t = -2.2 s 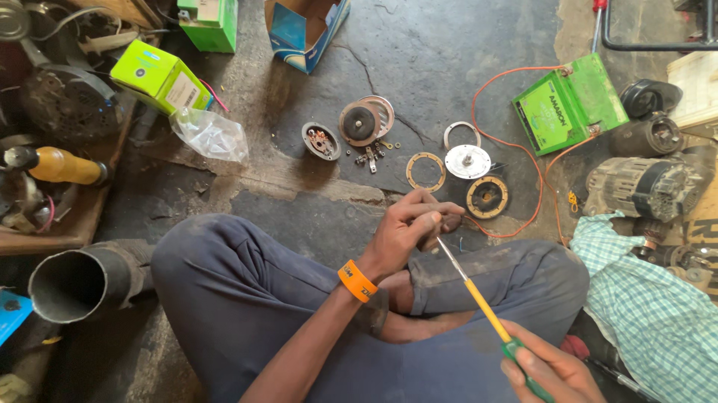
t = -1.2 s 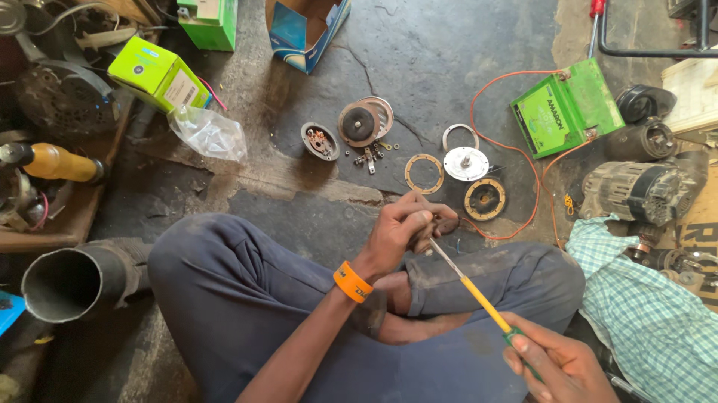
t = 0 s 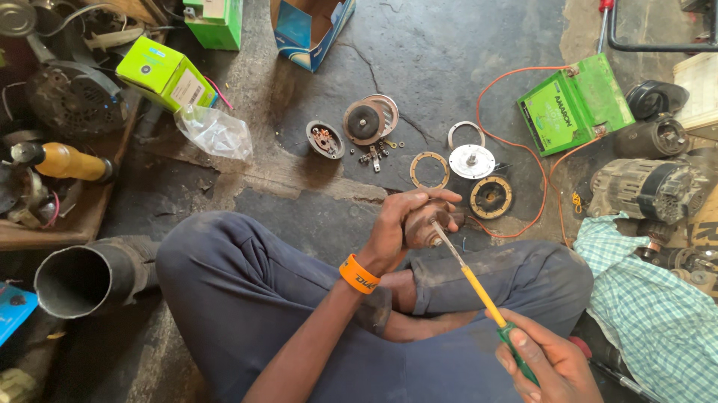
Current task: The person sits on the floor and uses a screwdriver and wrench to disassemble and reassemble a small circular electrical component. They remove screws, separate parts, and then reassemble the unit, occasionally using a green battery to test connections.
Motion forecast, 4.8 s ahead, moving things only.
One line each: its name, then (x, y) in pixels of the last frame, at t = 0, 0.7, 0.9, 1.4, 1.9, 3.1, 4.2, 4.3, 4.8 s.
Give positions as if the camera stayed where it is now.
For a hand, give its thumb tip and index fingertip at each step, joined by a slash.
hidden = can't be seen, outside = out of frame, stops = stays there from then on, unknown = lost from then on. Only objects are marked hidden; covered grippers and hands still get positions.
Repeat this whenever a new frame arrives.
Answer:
yellow and green screwdriver: (488, 303) (491, 306) (493, 306) (495, 310) (492, 307) (498, 313) (497, 313) (499, 313) (478, 297)
left hand: (420, 194)/(456, 198) (423, 198)/(459, 204) (425, 199)/(458, 204) (433, 206)/(454, 216) (432, 207)/(451, 217) (433, 204)/(460, 216) (436, 210)/(456, 221) (438, 211)/(455, 225) (424, 207)/(436, 222)
right hand: (516, 334)/(492, 312) (520, 336)/(493, 315) (523, 335)/(503, 319) (528, 337)/(499, 322) (511, 346)/(510, 312) (532, 342)/(508, 325) (528, 341)/(508, 319) (529, 339)/(500, 322) (495, 332)/(495, 304)

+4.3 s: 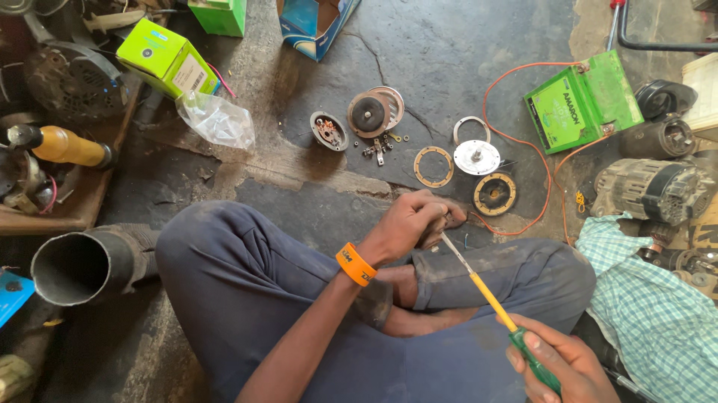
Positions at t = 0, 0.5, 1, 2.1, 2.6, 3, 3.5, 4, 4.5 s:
yellow and green screwdriver: (500, 311) (480, 294) (497, 305) (492, 311) (492, 315) (493, 317) (495, 316) (488, 293) (493, 309)
left hand: (443, 207)/(460, 221) (429, 202)/(441, 218) (434, 202)/(455, 213) (432, 192)/(462, 216) (436, 195)/(463, 212) (436, 196)/(463, 213) (441, 205)/(459, 216) (431, 198)/(448, 212) (436, 203)/(454, 214)
right hand: (529, 338)/(501, 319) (497, 330)/(498, 302) (526, 336)/(511, 309) (526, 337)/(490, 321) (528, 342)/(487, 332) (528, 343)/(490, 332) (529, 344)/(488, 336) (497, 333)/(503, 300) (520, 342)/(500, 322)

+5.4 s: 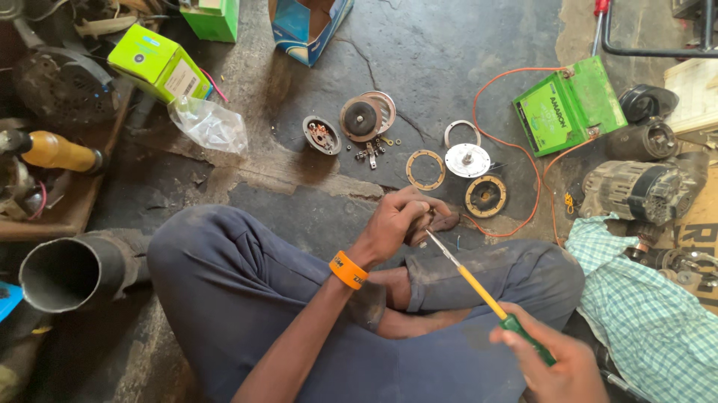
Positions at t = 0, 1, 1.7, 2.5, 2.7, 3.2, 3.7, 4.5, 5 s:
yellow and green screwdriver: (489, 300) (488, 288) (492, 291) (501, 309) (500, 307) (504, 312) (506, 314) (516, 310) (501, 309)
round rusty metal horn housing: (417, 225) (414, 224) (415, 230) (439, 236) (428, 231) (431, 233) (431, 231) (428, 229) (426, 227)
left hand: (425, 203)/(443, 214) (422, 204)/(438, 216) (426, 209)/(441, 222) (425, 255)/(447, 235) (414, 210)/(449, 214) (420, 204)/(456, 217) (429, 214)/(442, 219) (429, 208)/(427, 222) (419, 202)/(438, 215)
right hand: (508, 338)/(501, 307) (519, 325)/(515, 307) (530, 326)/(523, 306) (516, 348)/(518, 324) (528, 351)/(522, 321) (538, 351)/(526, 323) (540, 352)/(523, 332) (540, 349)/(543, 322) (539, 341)/(520, 321)

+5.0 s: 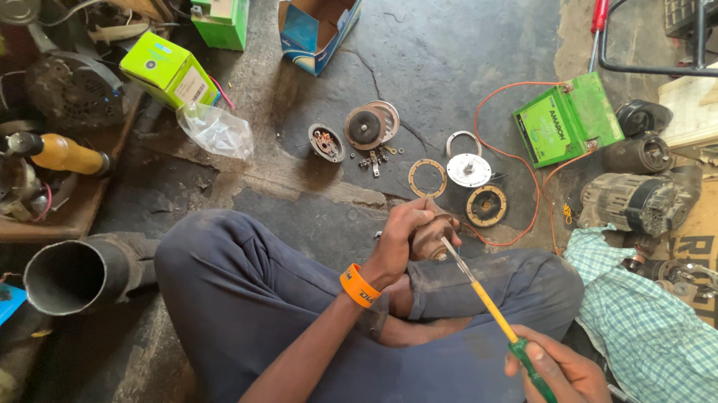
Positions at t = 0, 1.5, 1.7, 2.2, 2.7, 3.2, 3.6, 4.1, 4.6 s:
yellow and green screwdriver: (500, 321) (488, 302) (489, 299) (466, 309) (493, 284) (488, 276) (485, 281) (476, 281) (471, 282)
round rusty metal horn housing: (431, 237) (423, 223) (423, 224) (426, 224) (442, 237) (447, 250) (442, 250) stops
left hand: (425, 212)/(442, 226) (421, 209)/(421, 217) (422, 209)/(424, 214) (431, 217)/(425, 222) (443, 235)/(441, 236) (452, 259)/(454, 244) (441, 254)/(449, 245) (441, 251)/(460, 231) (440, 249)/(443, 243)
right hand: (538, 354)/(518, 334) (512, 331)/(506, 308) (497, 342)/(504, 300) (470, 322)/(467, 308) (480, 287)/(470, 286) (459, 270)/(450, 262) (448, 277)/(444, 270) (447, 274)/(448, 268) (448, 273)/(445, 264)

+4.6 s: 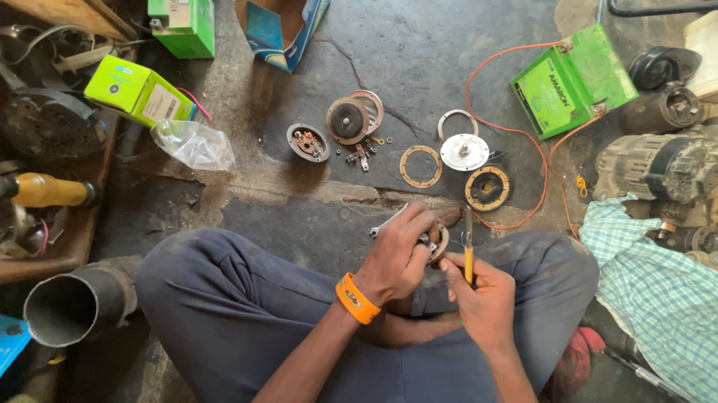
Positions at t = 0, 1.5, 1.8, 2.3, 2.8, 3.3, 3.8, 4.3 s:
yellow and green screwdriver: (469, 272) (486, 292) (489, 293) (474, 270) (468, 240) (443, 226) (443, 198) (436, 184)
round rusty metal horn housing: (430, 241) (447, 262) (447, 262) (446, 255) (426, 226) (400, 212) (379, 192) (397, 212)
left hand: (423, 245)/(427, 238) (444, 278)/(451, 254) (444, 274)/(447, 256) (444, 271)/(457, 233) (405, 205)/(414, 185) (398, 206)/(393, 186) (374, 192)/(377, 178) (388, 205)/(389, 187)
right hand: (443, 265)/(440, 255) (457, 288)/(457, 281) (458, 290)/(459, 279) (471, 261)/(452, 258) (451, 236)/(442, 229) (435, 222)/(427, 217) (445, 205)/(450, 186) (410, 211)/(402, 193)

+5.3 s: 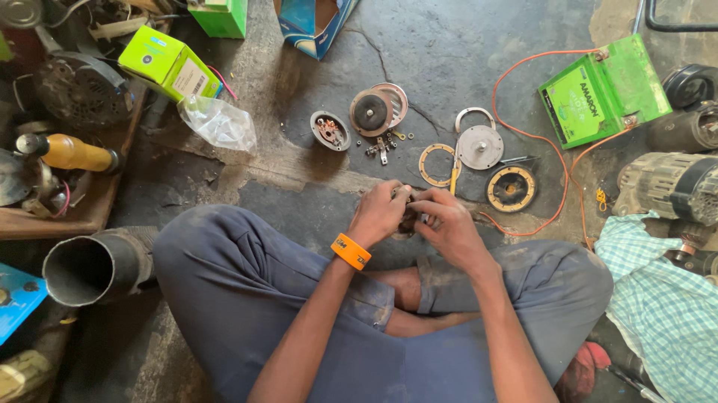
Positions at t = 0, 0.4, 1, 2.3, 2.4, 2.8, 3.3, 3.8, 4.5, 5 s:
yellow and green screwdriver: (454, 182) (454, 182) (454, 182) (459, 194) (460, 193) (463, 192) (465, 202) (455, 221) (457, 222) (460, 225)
round rusty metal horn housing: (405, 210) (405, 209) (414, 194) (422, 184) (423, 183) (418, 194) (394, 168) stops
left hand: (407, 186)/(405, 192) (405, 180)/(402, 185) (410, 173)/(400, 165) (425, 183)/(432, 173) (423, 183)/(432, 172) (433, 202)/(428, 191) (412, 173)/(407, 154) stops
right hand: (417, 227)/(409, 205) (413, 220)/(413, 206) (442, 197)/(434, 193) (451, 207)/(464, 200) (444, 220)/(466, 206) (454, 221)/(470, 204) (485, 227)/(472, 206) (472, 251)/(464, 224) stops

